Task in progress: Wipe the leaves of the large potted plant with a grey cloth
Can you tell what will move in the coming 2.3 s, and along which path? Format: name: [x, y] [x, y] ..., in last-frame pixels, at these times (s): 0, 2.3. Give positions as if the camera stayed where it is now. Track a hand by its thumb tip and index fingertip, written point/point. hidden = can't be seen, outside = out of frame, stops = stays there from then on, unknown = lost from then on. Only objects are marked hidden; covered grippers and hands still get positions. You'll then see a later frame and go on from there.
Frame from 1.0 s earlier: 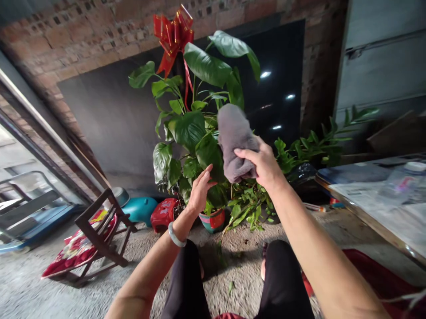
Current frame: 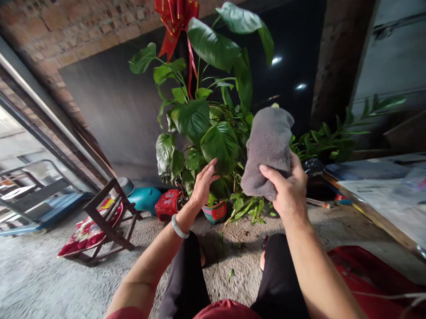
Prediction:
left hand: [213, 166]/[217, 159] [174, 174]/[172, 177]

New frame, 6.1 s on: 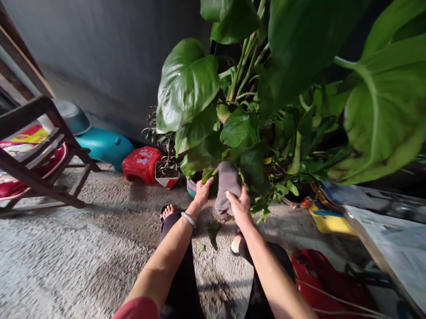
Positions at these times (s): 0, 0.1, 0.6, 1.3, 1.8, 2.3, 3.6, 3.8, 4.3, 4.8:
grey cloth: [228, 188] [234, 206] [233, 225] [251, 222] [238, 222] [237, 217] [197, 181] [198, 204] [197, 213] [204, 223]
left hand: [215, 178]/[212, 182] [215, 177]/[213, 180] [202, 175]/[199, 183] [227, 175]/[223, 177] [225, 183]/[221, 187] [222, 183]/[219, 186] unknown
right hand: [228, 193]/[235, 181] [234, 201]/[240, 191] [234, 224]/[238, 210] [254, 227]/[260, 211] [240, 217]/[245, 203] [237, 215]/[245, 199] [197, 183]/[203, 168] [199, 201]/[203, 188] [198, 208]/[203, 193] [207, 225]/[209, 206]

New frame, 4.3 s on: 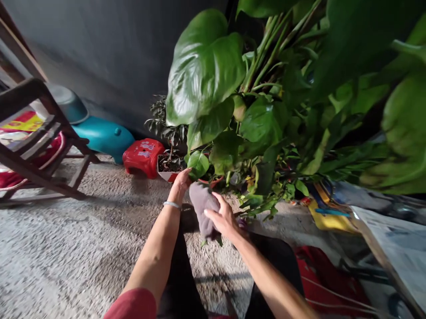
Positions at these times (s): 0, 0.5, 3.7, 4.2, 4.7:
grey cloth: [205, 210] [212, 221] hidden [354, 260] [303, 209]
left hand: [196, 166]/[197, 164] [205, 175]/[204, 176] [276, 208]/[274, 199] [275, 213]/[279, 211] [253, 205]/[264, 210]
right hand: [206, 205]/[210, 189] [216, 223]/[217, 203] unknown

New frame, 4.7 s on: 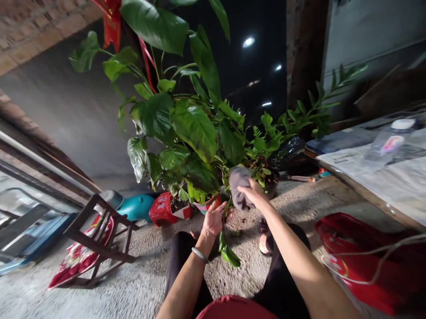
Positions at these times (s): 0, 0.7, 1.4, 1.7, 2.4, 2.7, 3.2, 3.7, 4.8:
grey cloth: [241, 187] [239, 242] [242, 216] [243, 208] [239, 248] [253, 220] [216, 201] [207, 188] hidden
left hand: [217, 202]/[226, 202] [216, 203]/[223, 207] [218, 203]/[226, 203] [218, 203]/[227, 204] [216, 217]/[220, 214] [205, 200]/[205, 197] [187, 196]/[199, 191] [197, 192]/[207, 190] [184, 200]/[190, 195]
right hand: [235, 196]/[236, 185] [251, 241]/[246, 226] unknown

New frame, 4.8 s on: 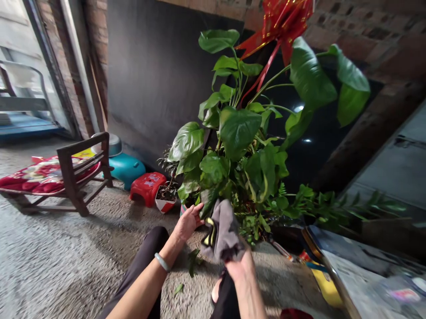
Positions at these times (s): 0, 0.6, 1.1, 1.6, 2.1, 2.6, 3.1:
grey cloth: hidden hidden [329, 253] [304, 217] [285, 218] [266, 242] [257, 230]
left hand: [194, 205]/[202, 204] [202, 211]/[204, 208] [264, 197]/[255, 179] [252, 176]/[244, 181] [246, 179]/[238, 184] [245, 188]/[239, 191] [239, 197]/[234, 193]

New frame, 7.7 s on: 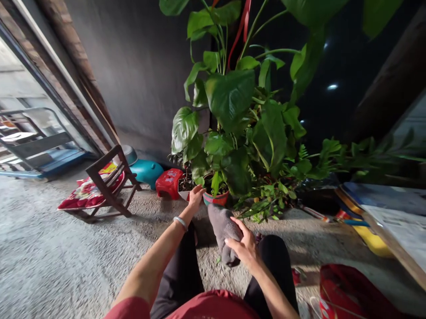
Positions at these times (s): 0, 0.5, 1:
grey cloth: [225, 233] [220, 212] [221, 219]
left hand: [208, 187]/[204, 185] [215, 178]/[210, 184] unknown
right hand: [229, 238]/[229, 218] [222, 213]/[223, 197] [223, 221]/[224, 206]

